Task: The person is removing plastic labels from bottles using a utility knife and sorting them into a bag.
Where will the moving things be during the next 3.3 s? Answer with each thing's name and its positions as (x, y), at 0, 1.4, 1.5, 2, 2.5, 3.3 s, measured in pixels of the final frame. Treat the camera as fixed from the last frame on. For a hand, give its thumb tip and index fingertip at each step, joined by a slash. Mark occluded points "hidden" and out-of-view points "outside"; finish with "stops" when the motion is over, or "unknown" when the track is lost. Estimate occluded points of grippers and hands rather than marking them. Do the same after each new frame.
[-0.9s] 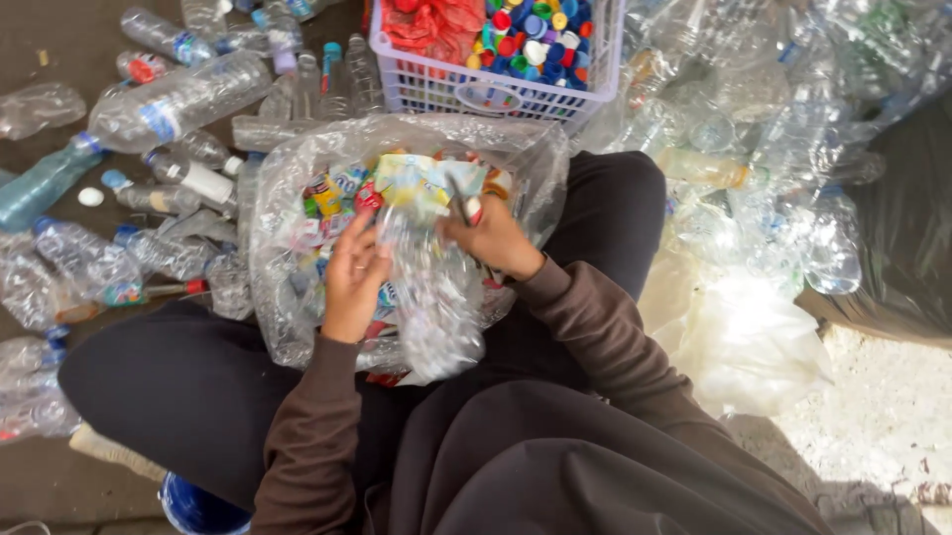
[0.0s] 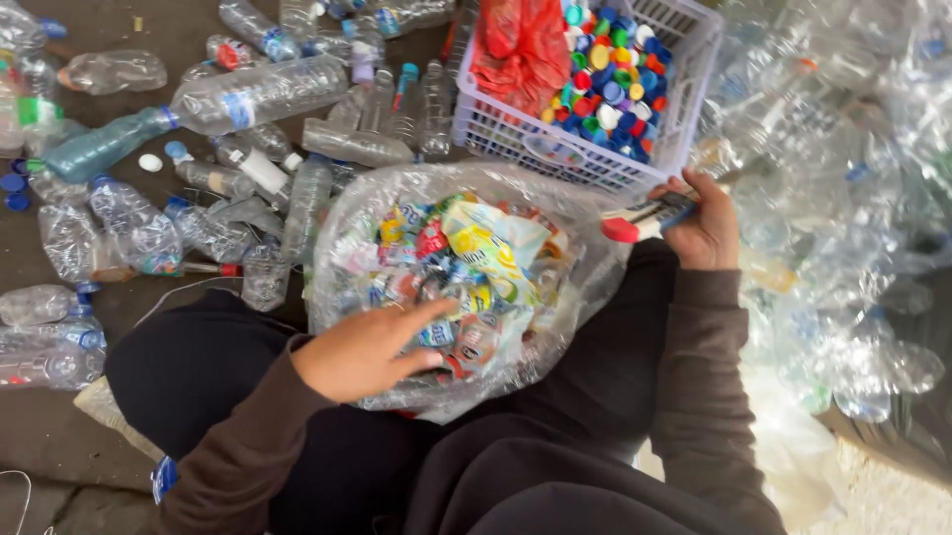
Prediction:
red and white utility knife: (649, 217) (657, 222) (635, 226) (488, 261) (476, 257) (436, 299)
clear plastic bottle with blue and multicolored label: hidden hidden outside (385, 223) (378, 338) (397, 281)
right hand: (690, 175)/(686, 172) (687, 180)/(663, 174) (665, 179)/(649, 172) (463, 248)/(459, 217) (449, 292)/(437, 251) (432, 324)/(441, 277)

